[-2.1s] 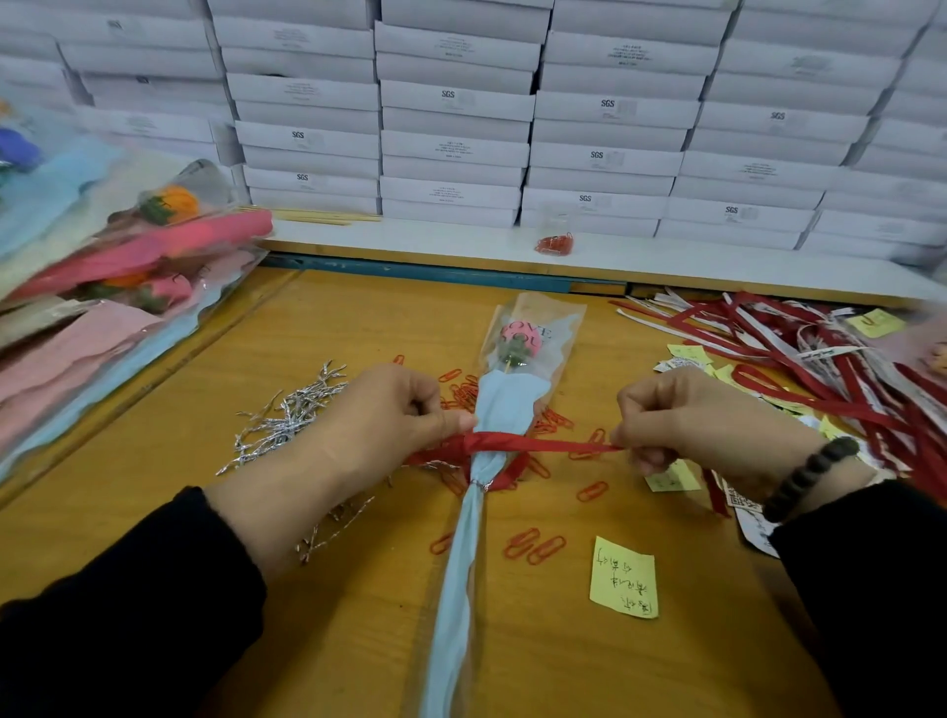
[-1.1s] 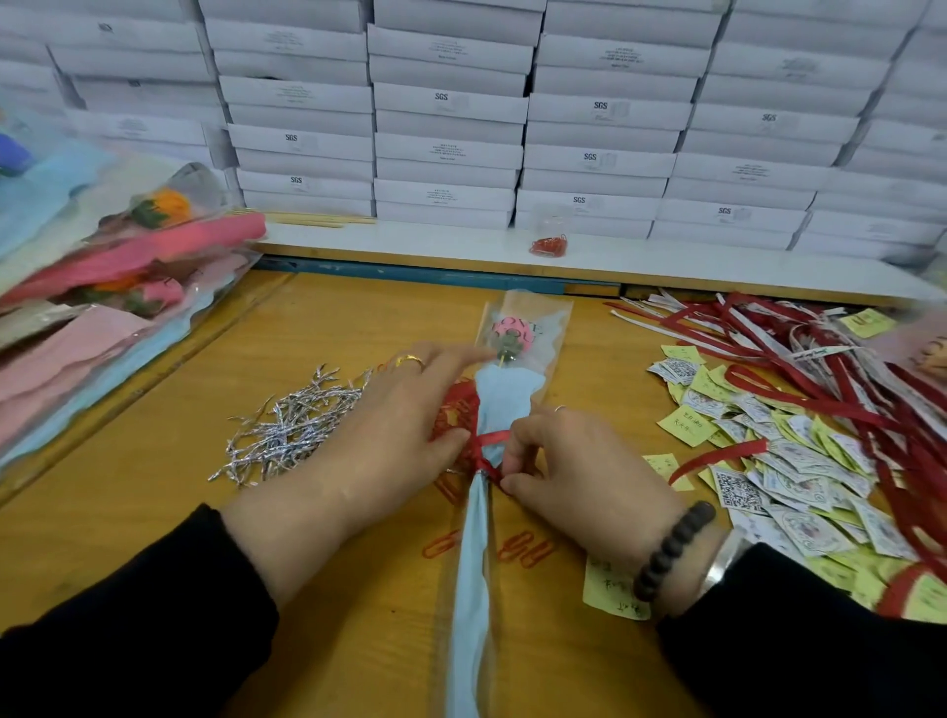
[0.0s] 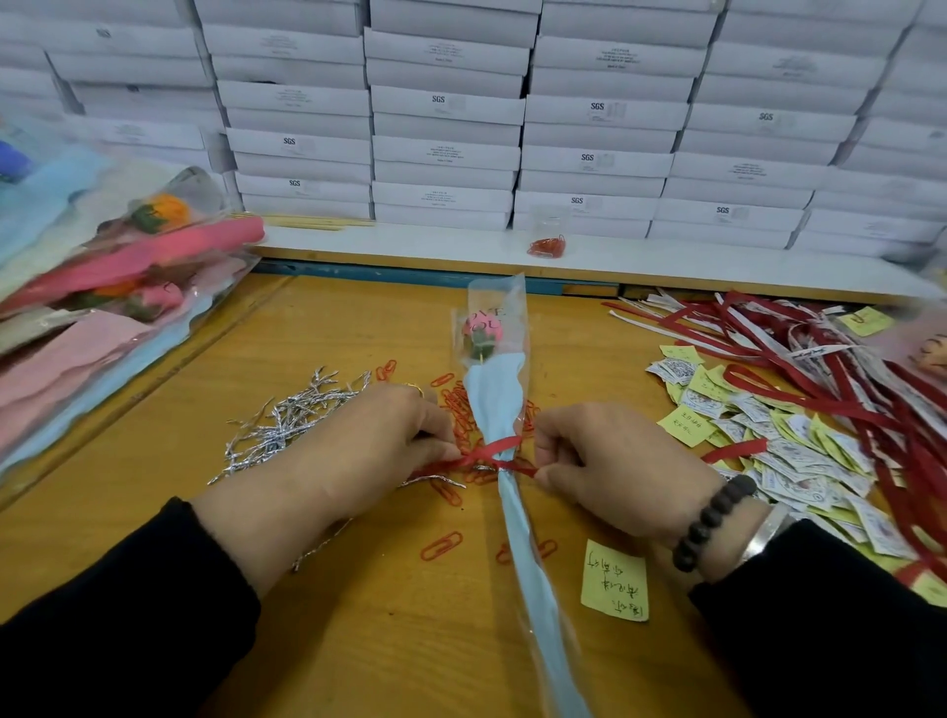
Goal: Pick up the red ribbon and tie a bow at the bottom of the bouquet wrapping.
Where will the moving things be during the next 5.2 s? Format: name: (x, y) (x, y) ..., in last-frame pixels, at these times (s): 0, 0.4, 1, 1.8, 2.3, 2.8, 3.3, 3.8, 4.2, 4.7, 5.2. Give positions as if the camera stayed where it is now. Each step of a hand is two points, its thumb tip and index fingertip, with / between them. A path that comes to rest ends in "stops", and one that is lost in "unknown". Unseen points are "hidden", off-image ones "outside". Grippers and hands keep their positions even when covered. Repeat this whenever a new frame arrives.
pink rose bouquet in blue and clear wrapping: (500, 437) (520, 422) (491, 440) (484, 446) (486, 438) (483, 433) (480, 435) (480, 433) (480, 428) (485, 433) (488, 438)
red ribbon: (493, 454) (510, 431) (478, 467) (476, 461) (491, 453) (493, 444) (491, 448) (499, 443) (502, 440) (500, 455) (491, 449)
left hand: (465, 443)/(465, 457) (486, 468)/(473, 487) (429, 391)/(434, 409) (488, 388)/(493, 418) (507, 416)/(486, 483) (514, 447)/(495, 481) (517, 456)/(495, 487) (497, 439)/(478, 474) (504, 445)/(493, 486) (487, 449)/(490, 466) (467, 443)/(460, 456)
right hand: (531, 458)/(536, 464) (544, 415)/(548, 430) (455, 499)/(484, 446) (442, 517)/(489, 438) (535, 412)/(529, 451) (499, 456)/(464, 428) (490, 449)/(477, 444) (490, 437)/(491, 439) (494, 461)/(488, 450) (496, 448)/(509, 443) (527, 458)/(535, 460)

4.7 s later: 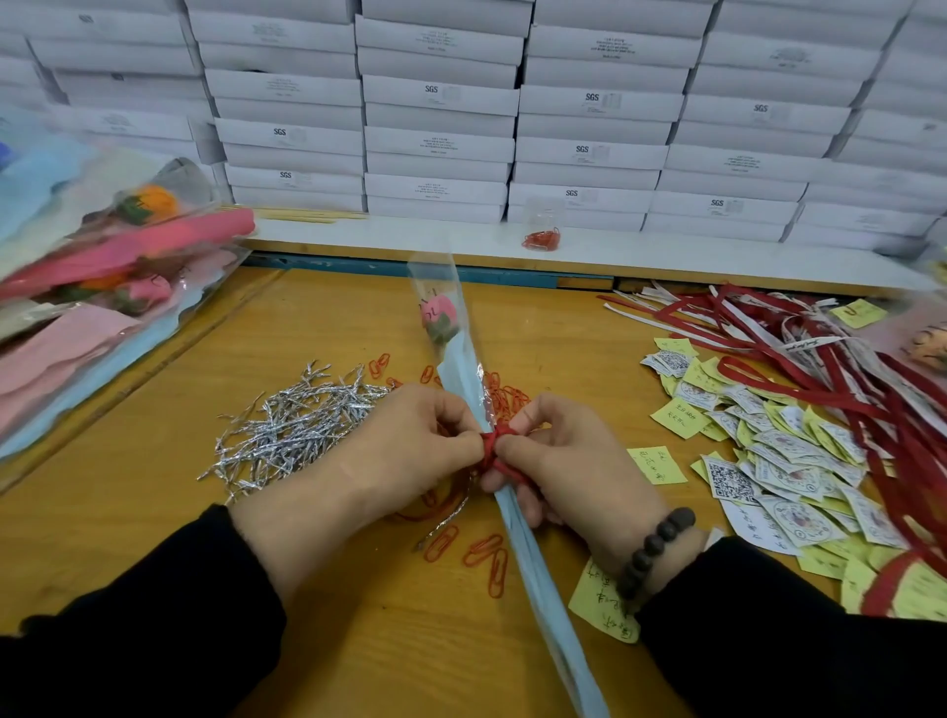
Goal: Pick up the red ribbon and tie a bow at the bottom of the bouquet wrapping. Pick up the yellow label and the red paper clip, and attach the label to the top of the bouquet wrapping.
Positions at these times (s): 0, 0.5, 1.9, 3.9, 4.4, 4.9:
pink rose bouquet in blue and clear wrapping: (479, 426) (483, 431) (482, 434) (327, 562) (348, 571) (341, 579)
red ribbon: (494, 449) (486, 443) (492, 468) (67, 641) hidden hidden
left hand: (481, 443)/(484, 459) (461, 436)/(454, 450) (475, 396)/(457, 406) (428, 343)/(430, 397) (469, 382)/(469, 403) (438, 376)/(445, 388)
right hand: (491, 441)/(503, 436) (522, 451)/(529, 453) (496, 453)/(528, 466) (476, 413)/(472, 386) (458, 439)/(455, 412) (609, 415)/(608, 406)

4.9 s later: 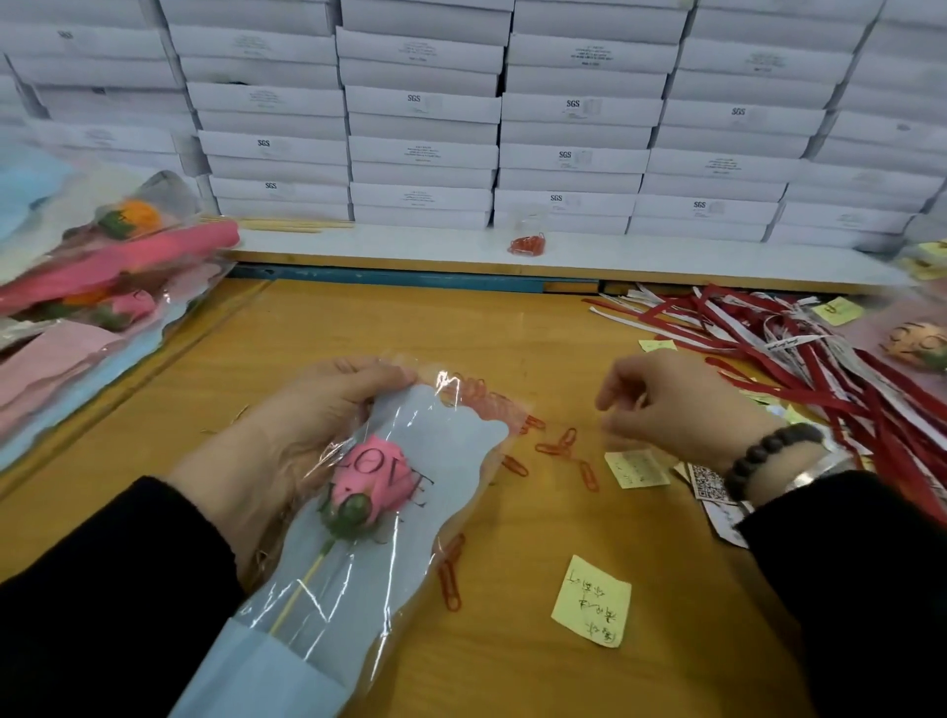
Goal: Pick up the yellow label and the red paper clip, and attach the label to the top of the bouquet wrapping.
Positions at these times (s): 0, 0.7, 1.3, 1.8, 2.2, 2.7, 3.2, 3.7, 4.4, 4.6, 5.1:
pink rose bouquet in blue and clear wrapping: (326, 592) (339, 593) (357, 589) (359, 594) stops
small yellow label: (636, 468) (616, 395) (439, 388) (439, 394) (433, 396) (439, 402) (444, 405) (447, 405) (439, 405) (442, 406) (447, 409)
red paper clip: hidden hidden hidden hidden hidden hidden hidden hidden (500, 414) (508, 371) (458, 370)
left hand: (420, 385)/(427, 397) (437, 390)/(442, 402) (420, 340)/(447, 400) (440, 383)/(457, 404) (432, 385)/(440, 408) (441, 390)/(447, 410) (447, 390)/(450, 410) (449, 392)/(457, 406) (444, 393)/(449, 413) (447, 394)/(452, 414) (450, 396)/(458, 413)
right hand: (592, 419)/(591, 411) (617, 389)/(628, 384) (438, 353)/(419, 300) (435, 373)/(454, 389) (529, 387)/(525, 387) (530, 447)/(536, 443) (497, 367)/(491, 353) (492, 363)/(487, 353) (499, 407)/(497, 404) (500, 370)/(503, 365) (454, 365)/(460, 369)

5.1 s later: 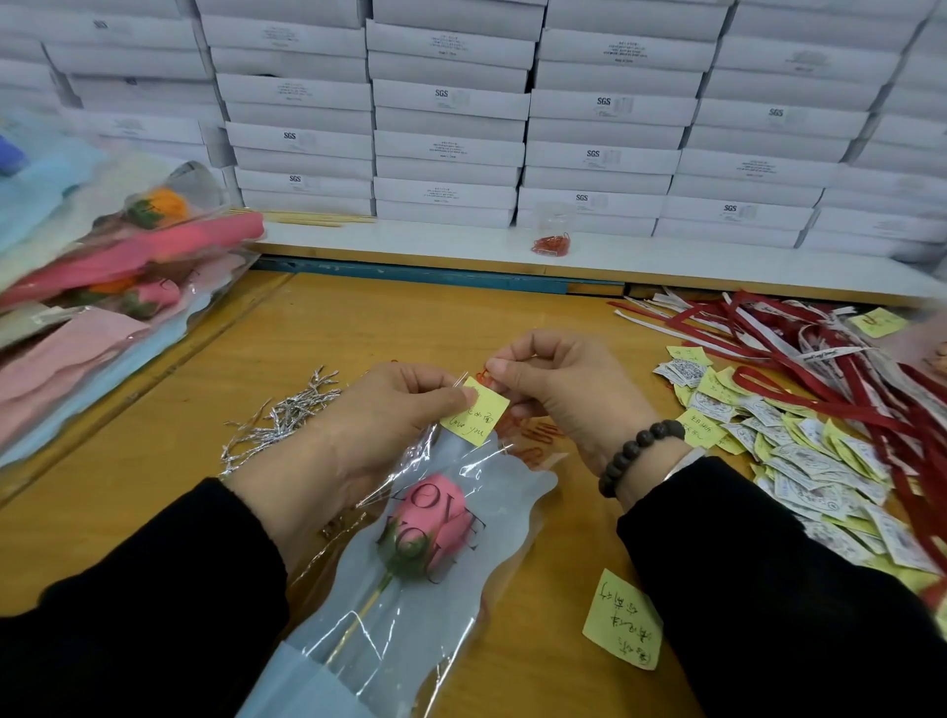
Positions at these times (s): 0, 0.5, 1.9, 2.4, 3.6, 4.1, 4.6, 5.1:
pink rose bouquet in blue and clear wrapping: (377, 604) (376, 603) (376, 604) (368, 599) (385, 504) (367, 478) (373, 445) (499, 433)
red ribbon: hidden hidden hidden hidden hidden (223, 700) (267, 622) (500, 518)
small yellow label: (476, 412) (476, 411) (471, 405) (451, 402) (471, 325) (444, 289) (445, 261) (453, 249)
red paper clip: (487, 372) (483, 374) (479, 380) (458, 388) (471, 319) (444, 284) (447, 257) (451, 245)
left hand: (478, 398)/(488, 416) (478, 400)/(489, 417) (470, 395)/(483, 409) (455, 388)/(463, 404) (452, 420)/(472, 439) (435, 374)/(454, 396) (403, 320)/(430, 366) (522, 419)/(535, 429)
right hand: (482, 366)/(488, 370) (480, 366)/(484, 369) (479, 368)/(476, 377) (460, 381)/(455, 397) (545, 320)/(537, 349) (409, 452)/(443, 528) (414, 425)/(434, 424) (505, 362)/(505, 354)

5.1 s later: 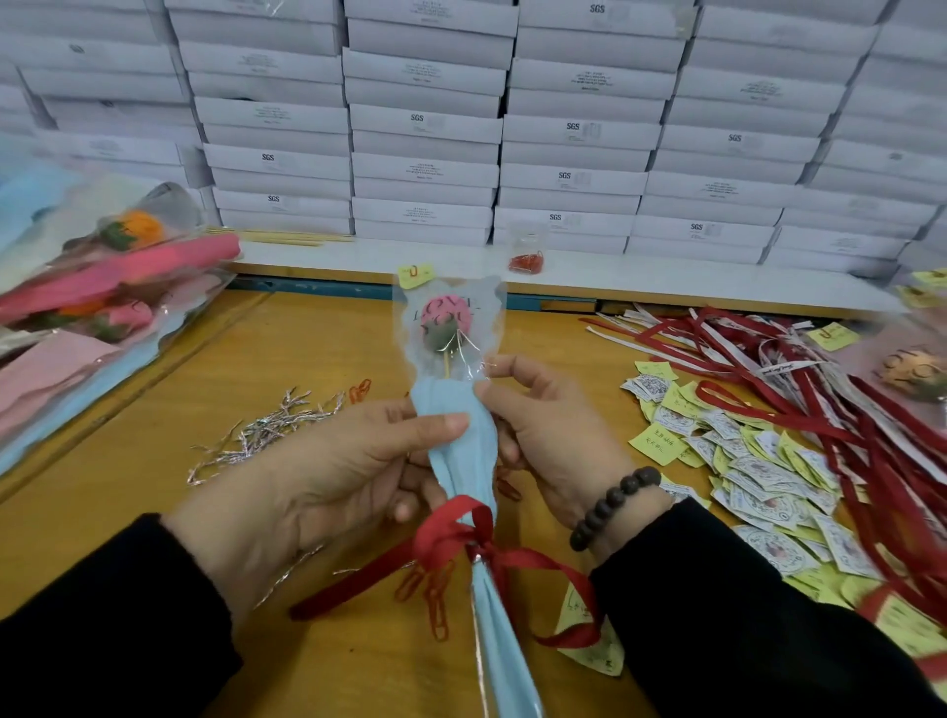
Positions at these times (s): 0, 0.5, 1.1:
pink rose bouquet in blue and clear wrapping: (462, 452) (413, 412) (401, 378)
red ribbon: (462, 536) (447, 460) (460, 422)
small yellow label: (414, 275) (253, 263) (217, 268)
red paper clip: (413, 271) (248, 260) (213, 265)
left hand: (479, 439)/(495, 448) (414, 390)/(418, 392) (396, 345)/(417, 364)
right hand: (470, 382)/(468, 374) (454, 408)/(466, 417) (451, 415)/(456, 425)

